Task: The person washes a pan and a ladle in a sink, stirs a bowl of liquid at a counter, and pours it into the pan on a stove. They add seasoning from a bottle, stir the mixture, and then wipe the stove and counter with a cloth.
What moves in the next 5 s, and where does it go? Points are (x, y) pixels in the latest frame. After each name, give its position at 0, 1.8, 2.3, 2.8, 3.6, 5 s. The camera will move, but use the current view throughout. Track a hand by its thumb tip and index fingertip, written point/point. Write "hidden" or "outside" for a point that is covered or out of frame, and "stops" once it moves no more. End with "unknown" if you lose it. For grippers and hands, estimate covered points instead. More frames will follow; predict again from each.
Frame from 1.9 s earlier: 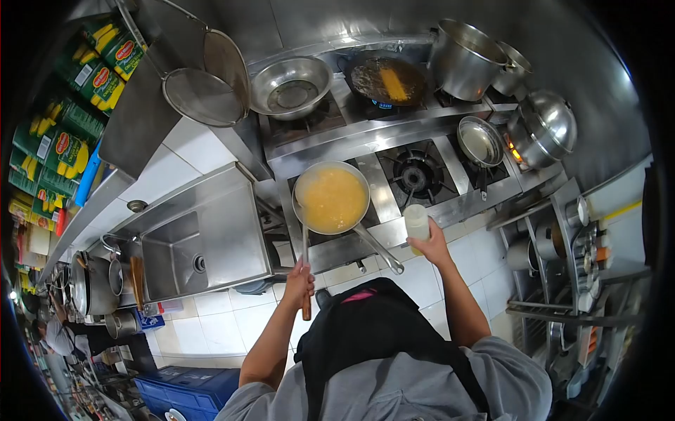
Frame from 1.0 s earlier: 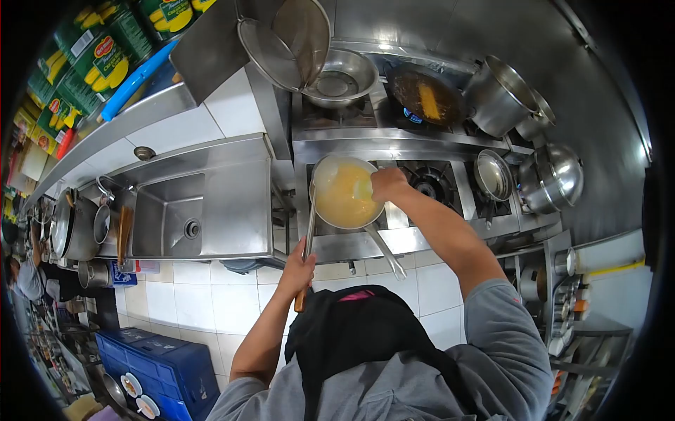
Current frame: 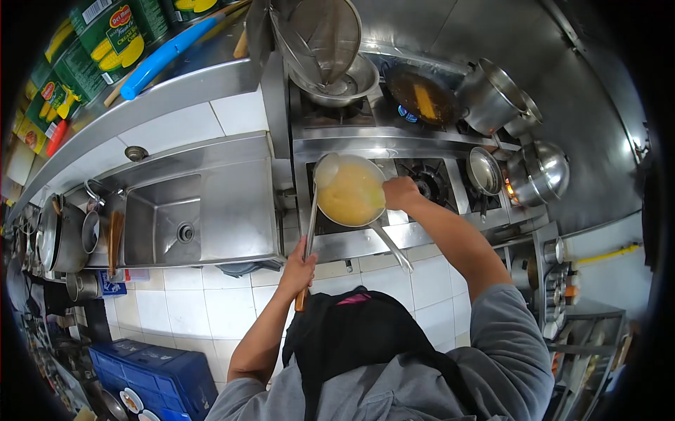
metal ladle with wooden handle: (314, 213) hidden hidden (334, 211) stops
beige cloth: hidden outside outside outside (452, 317) (468, 209)

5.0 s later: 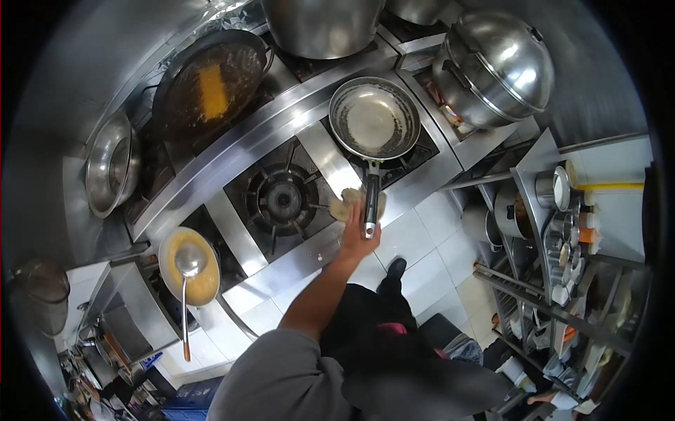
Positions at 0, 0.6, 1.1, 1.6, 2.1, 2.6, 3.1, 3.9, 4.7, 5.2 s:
beige cloth: (353, 206) (370, 221) (230, 306) (268, 375) (197, 382) (150, 240) (181, 310) (179, 214) (166, 272) (175, 287)
left hand: (371, 219)/(365, 201) (388, 223)/(380, 212) (240, 301)/(234, 297) (266, 371)/(264, 366) (193, 388)/(187, 379) (150, 252)/(147, 241) (173, 307)/(176, 300) (165, 219)/(174, 217) (167, 280)/(169, 280) (176, 295)/(175, 293)
right hand: (436, 348)/(432, 347) (482, 293)/(479, 292) (410, 311)/(411, 309) (246, 304)/(248, 302) (242, 301)/(244, 296) (247, 300)/(251, 298) (258, 300)/(255, 299) (358, 347)/(358, 348) (344, 349)/(345, 348) (345, 349)/(347, 347)

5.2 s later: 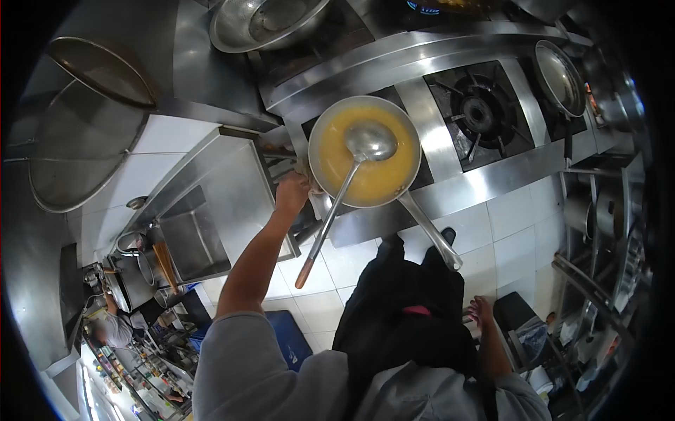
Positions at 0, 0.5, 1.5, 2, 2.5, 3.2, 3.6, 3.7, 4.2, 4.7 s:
beige cloth: (309, 183) (303, 116) (384, 72) (476, 57) (547, 63) (532, 159) (485, 54) (479, 54) (483, 172) (481, 174)
frying pan with black handle: (560, 79) (560, 79) (560, 79) (565, 79) (613, 163) (623, 199) (606, 160) (599, 140) (570, 96) (566, 93)
left hand: (309, 193)/(308, 191) (311, 112)/(307, 104) (425, 72)/(418, 63) (510, 55)/(506, 55) (575, 78)/(573, 73) (562, 171)/(565, 170) (523, 62)/(520, 56) (520, 66)/(518, 55) (514, 187)/(520, 177) (504, 162)/(497, 145)
right hand: (477, 296)/(474, 295) (482, 309)/(478, 310) (541, 286)/(535, 284) (576, 141)/(575, 149) (608, 243)/(611, 248) (611, 271)/(613, 273) (609, 238)/(612, 239) (608, 221)/(612, 222) (591, 175)/(594, 174) (593, 162)/(587, 165)

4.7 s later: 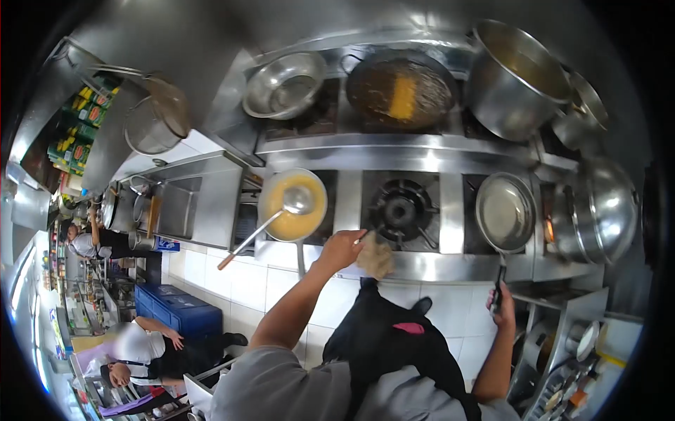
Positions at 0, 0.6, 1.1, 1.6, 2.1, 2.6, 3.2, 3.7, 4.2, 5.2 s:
metal ladle with wooden handle: (267, 223) (267, 223) (267, 223) (267, 223) (267, 223) (267, 223) (267, 223) (277, 216) (276, 222) (285, 243)
brownish mesh strainer: (169, 106) (179, 103) (178, 83) (317, 69) (360, 66) (370, 90) (397, 100) stops
left hand: (362, 241)/(364, 229) (108, 58)/(115, 63) (98, 29)/(111, 29) (255, 3)/(278, 6) (357, 103)/(364, 98) (351, 112)/(353, 105) (386, 116)/(390, 125) (278, 238)/(274, 228) (249, 255)/(244, 248) (260, 280)/(257, 271)
right hand: (503, 281)/(498, 283) (453, 329)/(448, 331) (457, 338)/(454, 337) (457, 345)/(455, 344) (452, 367)/(448, 365) (418, 292)/(419, 290) (400, 272)/(409, 271) (407, 283)/(412, 281) (339, 285)/(335, 290) (314, 274)/(316, 276)

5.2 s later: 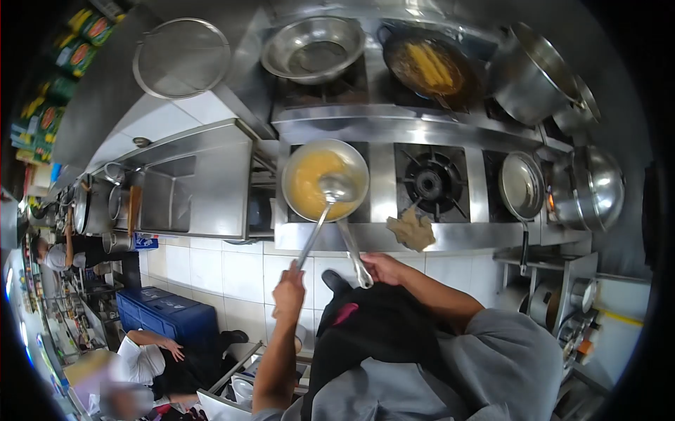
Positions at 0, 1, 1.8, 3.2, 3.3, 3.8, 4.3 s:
metal ladle with wooden handle: (320, 223) (311, 210) (307, 222) stops
beige cloth: (411, 229) (410, 244) (338, 334) (295, 330) (302, 325) (331, 320) (373, 303)
left hand: (301, 270)/(295, 260) (305, 252)/(294, 240) (318, 347)/(311, 337) (284, 364)/(289, 355) (288, 365)/(289, 357) (321, 337)/(314, 327) (340, 290)/(338, 280)
right hand: (363, 253)/(364, 256) (426, 223)/(402, 227) (358, 335)/(359, 328) (314, 337)/(307, 325) (308, 319)/(300, 315) (354, 300)/(347, 299) (380, 280)/(363, 286)

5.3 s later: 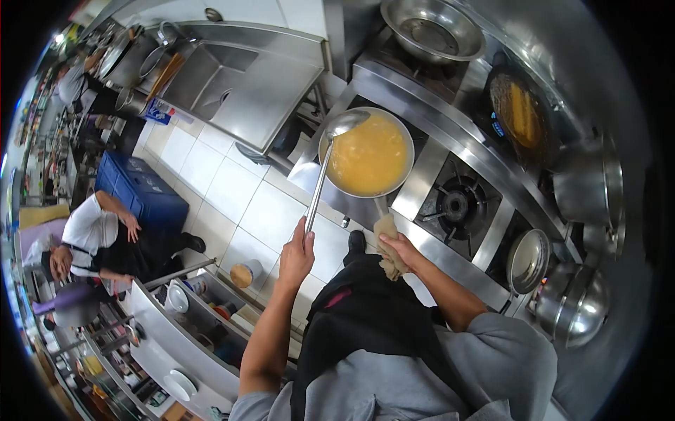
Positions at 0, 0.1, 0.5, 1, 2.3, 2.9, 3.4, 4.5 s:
silver pan with long metal handle: (367, 153) (357, 160) (274, 244) (221, 344) (153, 376) (138, 380) (138, 381) (143, 388)
metal ladle with wooden handle: (322, 177) (310, 183) (275, 291) (230, 398) (172, 408) (161, 420) (180, 416) (180, 415)
beige cloth: (389, 245) (390, 254) (359, 312) (304, 362) (183, 369) (162, 369) stops
left hand: (312, 232)/(304, 216) (305, 240)/(296, 225) (285, 340)/(270, 325) (264, 419)/(251, 414) (186, 416)/(185, 413) outside outside/(196, 418) (197, 418)/(189, 418)
right hand: (380, 233)/(379, 236) (380, 243)/(379, 245) (344, 308)/(347, 306) (289, 365)/(295, 360) (178, 376)/(183, 372) (159, 377)/(164, 374) (156, 374)/(161, 372) (160, 378)/(161, 376)

